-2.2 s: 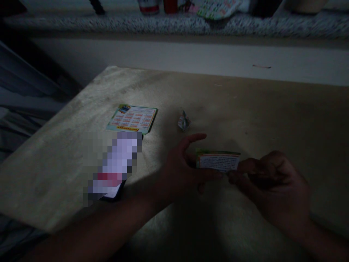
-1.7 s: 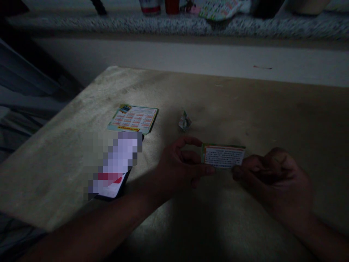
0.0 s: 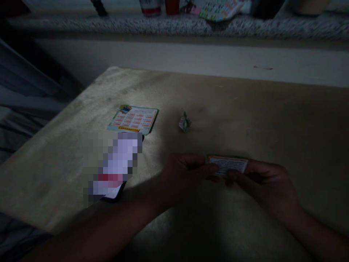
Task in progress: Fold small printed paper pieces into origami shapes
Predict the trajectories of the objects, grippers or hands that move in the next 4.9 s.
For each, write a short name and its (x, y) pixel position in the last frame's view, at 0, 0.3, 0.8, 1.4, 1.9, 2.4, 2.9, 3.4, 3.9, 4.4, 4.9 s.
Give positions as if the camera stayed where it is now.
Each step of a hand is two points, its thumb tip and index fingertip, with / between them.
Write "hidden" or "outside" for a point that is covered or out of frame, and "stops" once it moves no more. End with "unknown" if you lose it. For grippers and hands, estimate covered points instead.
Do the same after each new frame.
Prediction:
small printed paper sheet with green edge: (227, 166) (227, 166) (228, 169) (227, 170) (227, 170) (228, 168) (228, 168) (222, 169) (218, 164) (216, 166) (222, 163)
left hand: (220, 168)/(219, 172) (220, 168)/(220, 166) (212, 155)/(224, 171) (209, 156)/(222, 174) (210, 157)/(223, 176) (224, 179)/(224, 172) (223, 178)/(223, 171) (225, 184)/(217, 173) (222, 179)/(211, 159) (228, 183)/(215, 157) (227, 182)/(216, 159)
right hand: (228, 175)/(231, 180) (231, 171)/(240, 181) (232, 172)/(240, 181) (232, 174)/(236, 179) (232, 174)/(237, 181) (232, 173)/(236, 177) (233, 173)/(238, 179) (229, 174)/(238, 183) (227, 177)/(234, 190) (227, 179)/(235, 189) (232, 175)/(235, 188)

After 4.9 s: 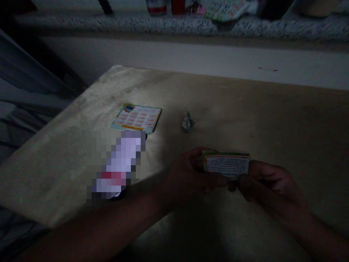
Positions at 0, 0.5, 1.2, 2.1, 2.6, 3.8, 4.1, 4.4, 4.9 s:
small printed paper sheet with green edge: (226, 164) (234, 162) (230, 167) (225, 169) (223, 171) stops
left hand: (231, 184)/(220, 160) (224, 182)/(231, 161) (224, 175)/(217, 149) (214, 184)/(214, 188) (213, 188)/(215, 190) (217, 171)/(210, 172) stops
right hand: (236, 177)/(239, 190) (247, 173)/(245, 185) (261, 176)/(243, 191) (231, 172)/(230, 172) (229, 180)/(228, 177) (232, 182)/(225, 170) stops

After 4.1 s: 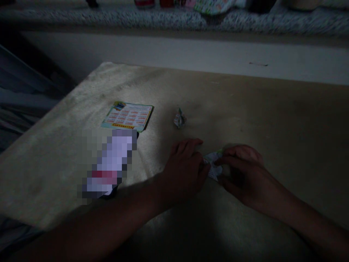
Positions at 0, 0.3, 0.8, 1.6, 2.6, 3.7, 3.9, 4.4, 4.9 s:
left hand: (208, 167)/(201, 168) (209, 167)/(202, 167) (209, 167)/(201, 167) (207, 165)/(202, 166) (206, 167)/(201, 168) (206, 166)/(201, 167) (206, 166)/(201, 166) (206, 166)/(202, 164) (206, 174)/(209, 171)
right hand: (223, 177)/(216, 165) (223, 175)/(216, 165) (222, 176)/(216, 166) (223, 176)/(216, 165) (221, 176)/(216, 165) (220, 177)/(212, 165) stops

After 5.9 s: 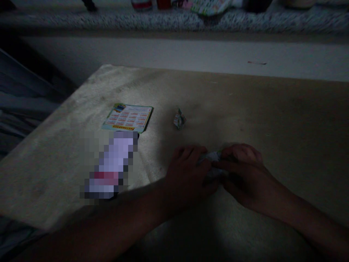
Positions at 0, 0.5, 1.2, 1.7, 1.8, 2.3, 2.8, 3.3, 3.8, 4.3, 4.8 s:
small printed paper sheet with green edge: (214, 164) (214, 163) (213, 163) (210, 163) (209, 163) (210, 165) (212, 163) (212, 162) (210, 164) (213, 176) (214, 182)
left hand: (219, 180)/(211, 166) (212, 177)/(210, 171) (210, 175)/(210, 170) (200, 171)/(199, 168) (197, 169)/(196, 168) (196, 165)/(196, 158) (205, 175)/(203, 158) (213, 169)/(208, 165) (215, 169)/(208, 172) (217, 179)/(211, 181) (221, 187)/(216, 189)
right hand: (226, 178)/(211, 167) (221, 176)/(210, 166) (220, 178)/(211, 170) (220, 176)/(210, 166) (220, 177)/(210, 167) (220, 176)/(211, 160) (221, 172)/(222, 152) (221, 170)/(223, 169) (221, 171)/(222, 168) (221, 171)/(226, 179) (225, 171)/(222, 172)

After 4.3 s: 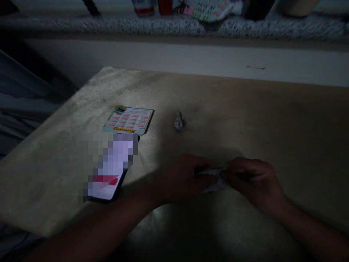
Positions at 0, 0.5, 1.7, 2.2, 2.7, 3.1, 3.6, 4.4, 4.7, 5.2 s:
small printed paper sheet with green edge: (214, 179) (214, 185) (212, 171) (218, 172) (224, 172) (219, 169) (212, 171) stops
left hand: (218, 182)/(212, 185) (222, 191)/(217, 192) (214, 173)/(209, 176) (216, 178)/(217, 178) (213, 183)/(223, 183) (204, 175)/(214, 177) (207, 164)/(205, 161) (204, 168)/(210, 165) (198, 173)/(208, 170) (203, 180)/(209, 173)
right hand: (222, 174)/(227, 182) (225, 174)/(223, 175) (226, 171)/(229, 174) (225, 177)/(220, 175) (231, 169)/(231, 174) (231, 160)/(232, 166) (223, 168)/(224, 172) (223, 171)/(218, 168) (224, 176)/(213, 172) (223, 183)/(215, 173)

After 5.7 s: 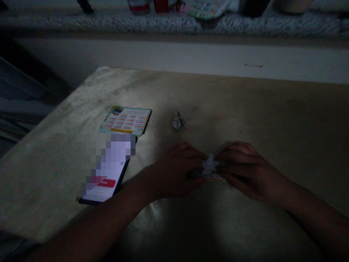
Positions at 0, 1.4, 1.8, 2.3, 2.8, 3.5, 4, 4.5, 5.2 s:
small printed paper sheet with green edge: (211, 168) (211, 168) (211, 168) (211, 167) (211, 168) (210, 167) (215, 163) (215, 161) (212, 160)
left hand: (204, 180)/(204, 174) (205, 169)/(200, 167) (204, 169)/(196, 167) (206, 169)/(198, 167) (195, 171)/(190, 172) (202, 175)/(204, 159) (218, 173)/(215, 160) (218, 171)/(211, 155) (215, 171)/(205, 154)
right hand: (224, 176)/(215, 173) (222, 165)/(226, 170) (221, 165)/(226, 170) (215, 169)/(220, 168) (227, 167)/(231, 168) (219, 169)/(218, 162) (220, 170)/(228, 161) (219, 170)/(237, 166) (217, 170)/(231, 160)

